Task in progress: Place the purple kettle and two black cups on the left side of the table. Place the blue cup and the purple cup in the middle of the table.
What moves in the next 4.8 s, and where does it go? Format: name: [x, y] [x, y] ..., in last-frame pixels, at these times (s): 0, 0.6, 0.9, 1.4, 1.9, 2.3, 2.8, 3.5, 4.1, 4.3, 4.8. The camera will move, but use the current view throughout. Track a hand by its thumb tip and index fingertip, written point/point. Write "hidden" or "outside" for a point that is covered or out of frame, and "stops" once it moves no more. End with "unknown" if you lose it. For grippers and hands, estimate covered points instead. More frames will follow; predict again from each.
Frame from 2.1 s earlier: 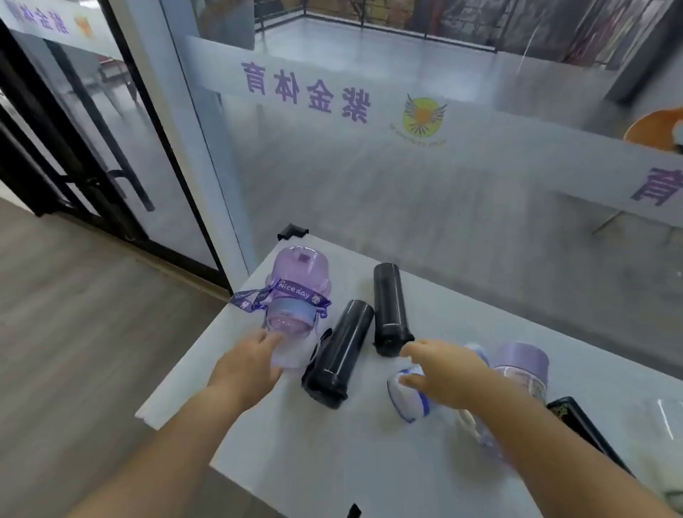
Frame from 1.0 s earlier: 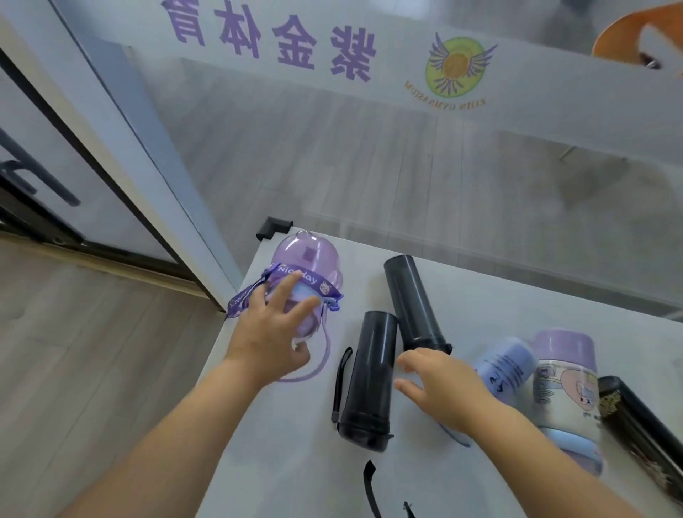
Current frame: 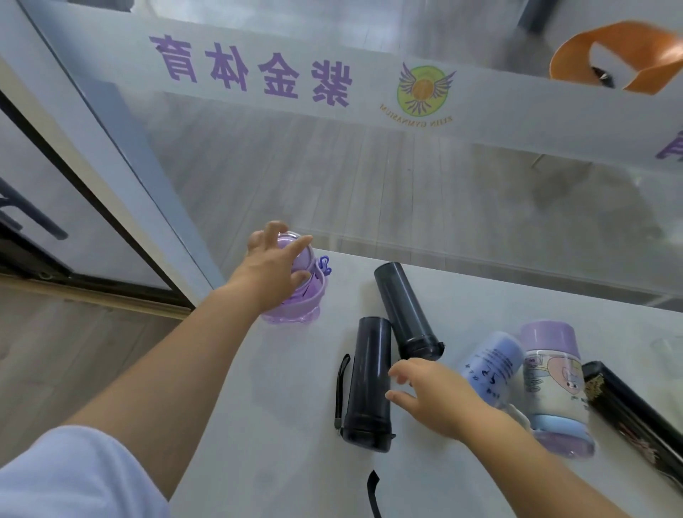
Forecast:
purple kettle with strap: [296, 281] [282, 278] stops
black cup with wrist strap: [369, 382] [369, 382] [375, 376] [374, 356] [364, 345] [374, 317] [372, 286] stops
black cup with flip lid: [408, 310] [408, 310] [407, 313] [411, 309] [411, 313] [436, 309] [433, 302] stops
pale blue cup with blue rim: [487, 373] [487, 373] [487, 373] [487, 373] [487, 373] [487, 373] [487, 373] [487, 373] [487, 373] [502, 392] [494, 390]
left hand: [307, 271]/[307, 235] [355, 364]/[349, 352] [385, 420]/[378, 391] [392, 420]/[386, 379] [368, 415]/[370, 357] [389, 344]/[372, 295] [397, 282]/[380, 243] [402, 304]/[392, 288] [464, 418]/[448, 376] [498, 441]/[461, 383] [493, 434]/[458, 379]
right hand: [384, 385]/[384, 366] [415, 367]/[418, 349] [422, 351]/[436, 325] [410, 349]/[438, 328] [414, 359]/[446, 336] [447, 330]/[477, 295] [437, 299]/[444, 259] [482, 306]/[486, 282] [564, 438]/[584, 412] [561, 439]/[592, 414] [536, 424]/[580, 396]

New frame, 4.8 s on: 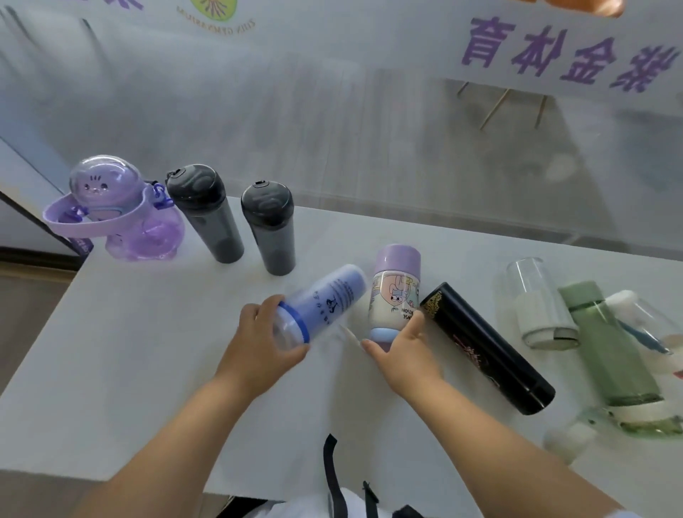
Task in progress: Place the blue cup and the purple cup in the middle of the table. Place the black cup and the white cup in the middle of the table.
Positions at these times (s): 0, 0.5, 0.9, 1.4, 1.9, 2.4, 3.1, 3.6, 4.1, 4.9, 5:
pale blue cup with blue rim: [321, 305] [300, 288] [299, 290] [296, 292] [300, 300] [271, 299] stops
purple cartoon cup: [394, 296] [389, 292] [400, 276] [394, 269] [408, 265] stops
black thermos with gold pattern: [488, 348] [488, 348] [488, 348] [488, 348] [488, 348] [488, 348] [492, 348] [473, 355] [508, 331] [510, 310] [509, 310]
white cup with clear base: [541, 305] [541, 305] [541, 305] [541, 305] [541, 305] [541, 305] [541, 305] [536, 301] [534, 305] [572, 299] [557, 300]
left hand: [310, 344]/[285, 296] [315, 307]/[300, 252] [323, 307]/[299, 250] [316, 309]/[296, 256] [318, 302]/[305, 277] [386, 399]/[382, 379] [512, 390]/[527, 343] [487, 389]/[511, 351] [532, 360]/[526, 313] [522, 333]/[510, 289] [522, 334]/[508, 292]
right hand: [366, 337]/[415, 312] [381, 342]/[414, 296] [406, 294]/[429, 249] [390, 267]/[399, 221] [432, 266]/[450, 224] [508, 431]/[522, 396] [612, 373]/[616, 350] [544, 322]/[564, 316] [539, 338]/[564, 319] [581, 306]/[597, 271] [571, 303]/[583, 269]

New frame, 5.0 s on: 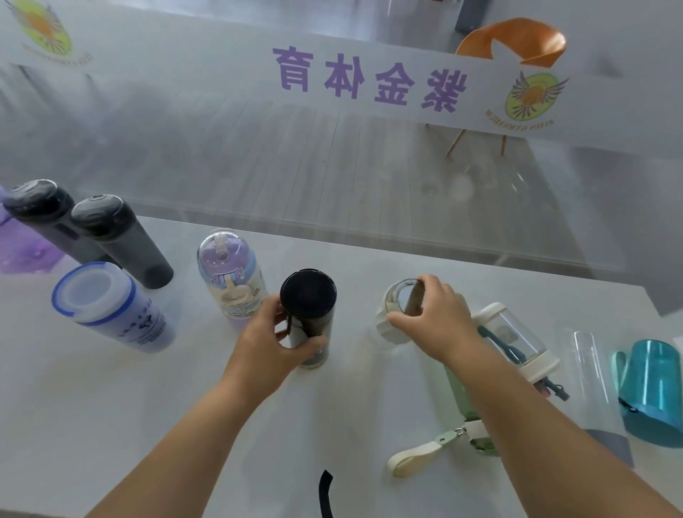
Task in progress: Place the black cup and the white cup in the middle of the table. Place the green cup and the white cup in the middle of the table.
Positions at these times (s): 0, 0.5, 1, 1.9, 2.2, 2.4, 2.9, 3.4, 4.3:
black thermos with gold pattern: [309, 316] [309, 316] [295, 322] stops
green bottle with strap: [465, 395] [465, 395] [465, 395] [480, 369] [474, 368] [470, 367] [481, 368] [473, 368] [511, 327]
white straw cup with ring handle: [515, 343] [515, 343] [515, 343] [515, 343] [510, 340] [506, 338] [528, 351] [544, 352] [542, 335]
left hand: [324, 341]/[303, 297] [316, 346]/[298, 322] [331, 415]/[321, 390] [470, 410]/[525, 394] [475, 418]/[518, 397] [474, 420]/[512, 397] [492, 406]/[529, 378] [483, 431]/[510, 401] [540, 352]/[507, 302]
right hand: [390, 311]/[416, 279] [385, 307]/[409, 265] [461, 381]/[469, 371] [570, 382]/[579, 360] [535, 367]/[548, 346] [522, 368]/[538, 349] [545, 386]/[559, 359] [567, 385]/[577, 354] [568, 344]/[552, 308]

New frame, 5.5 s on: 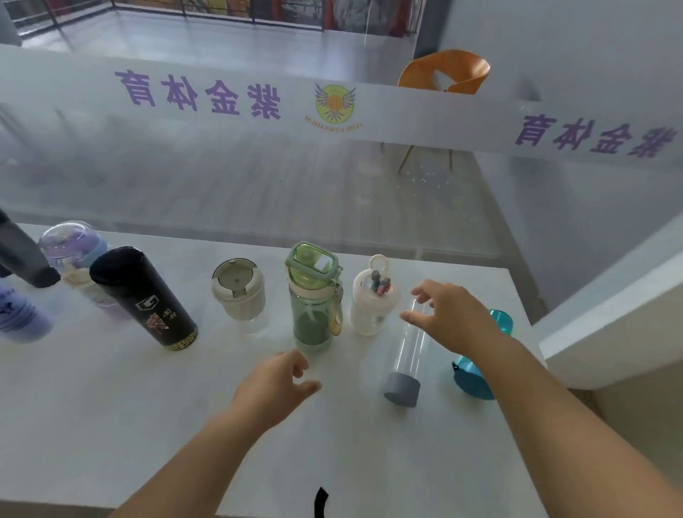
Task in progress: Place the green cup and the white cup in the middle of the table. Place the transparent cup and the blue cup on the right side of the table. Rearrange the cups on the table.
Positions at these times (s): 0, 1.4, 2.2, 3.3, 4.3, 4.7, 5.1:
transparent bottle with grey lid: [411, 352] [469, 351] [499, 310] [510, 328] [478, 329] [478, 329] hidden
teal blue bottle: [480, 361] [495, 350] [543, 320] [540, 319] [521, 331] [521, 331] hidden
left hand: [320, 377]/[306, 364] [444, 394]/[419, 361] [480, 325]/[467, 287] [494, 335]/[470, 296] [353, 353]/[334, 328] [85, 429]/[74, 390] outside
right hand: [398, 308]/[410, 288] [478, 378]/[473, 361] [537, 310]/[544, 284] [522, 311]/[523, 281] [444, 277]/[437, 240] [209, 353]/[217, 299] [26, 370]/[51, 319]

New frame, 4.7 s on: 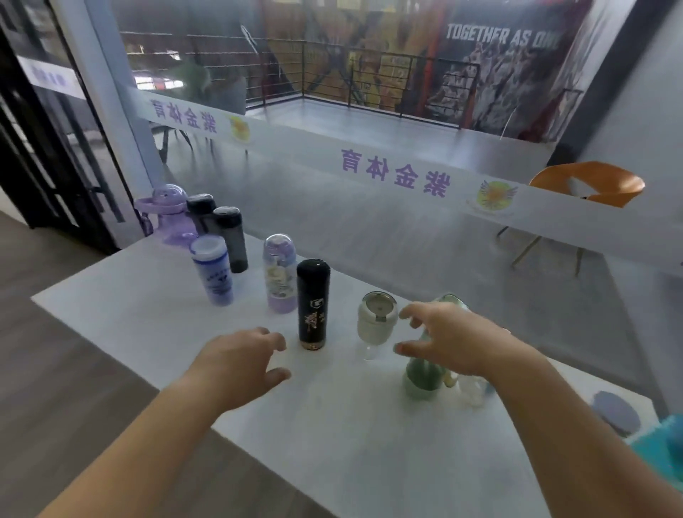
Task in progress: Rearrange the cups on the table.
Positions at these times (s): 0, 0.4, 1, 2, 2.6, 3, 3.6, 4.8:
purple kettle with strap: [171, 216] [171, 216] [171, 216] [176, 218] [193, 221] [206, 219] stops
black cup with wrist strap: [201, 214] [201, 214] [201, 214] [195, 212] [210, 210] [216, 207] stops
left hand: [291, 366]/[285, 339] [191, 328]/[188, 308] [162, 230]/[159, 222] [167, 201]/[183, 183] [178, 196]/[195, 180] [190, 192]/[205, 174] [187, 179]/[195, 169] [223, 227]/[239, 212]
right hand: [387, 345]/[392, 311] [274, 314]/[285, 290] [204, 210]/[215, 199] [184, 205]/[204, 188] [200, 198]/[215, 191] [202, 193]/[221, 187] [203, 180]/[224, 173] [188, 243]/[215, 236]

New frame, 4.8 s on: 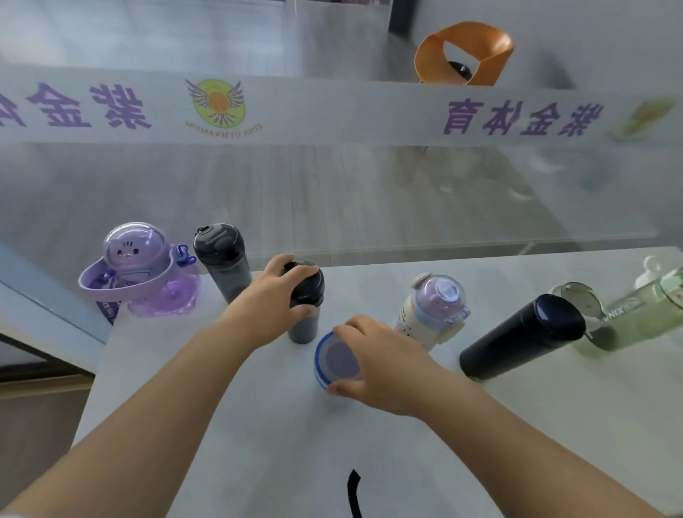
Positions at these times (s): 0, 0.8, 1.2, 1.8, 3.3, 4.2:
black cup with flip lid: [304, 302] [301, 276] [306, 263] stops
pale blue cup with blue rim: [339, 360] [357, 285] [365, 265] [365, 258] [371, 248] [371, 248]
purple cartoon cup: [431, 314] [431, 314] [431, 314] [431, 314] [440, 320] [446, 286]
black thermos with gold pattern: [522, 337] [522, 337] [522, 337] [522, 337] [526, 338] [524, 272]
left hand: [314, 307]/[315, 266] [309, 275]/[302, 231] [316, 260]/[307, 219] [317, 257]/[305, 219] [473, 320]/[463, 270] [475, 286]/[469, 242]
right hand: [325, 382]/[334, 334] [355, 285]/[359, 253] [363, 255]/[366, 231] [363, 251]/[362, 218] [532, 322]/[528, 288] [543, 257]/[534, 240]

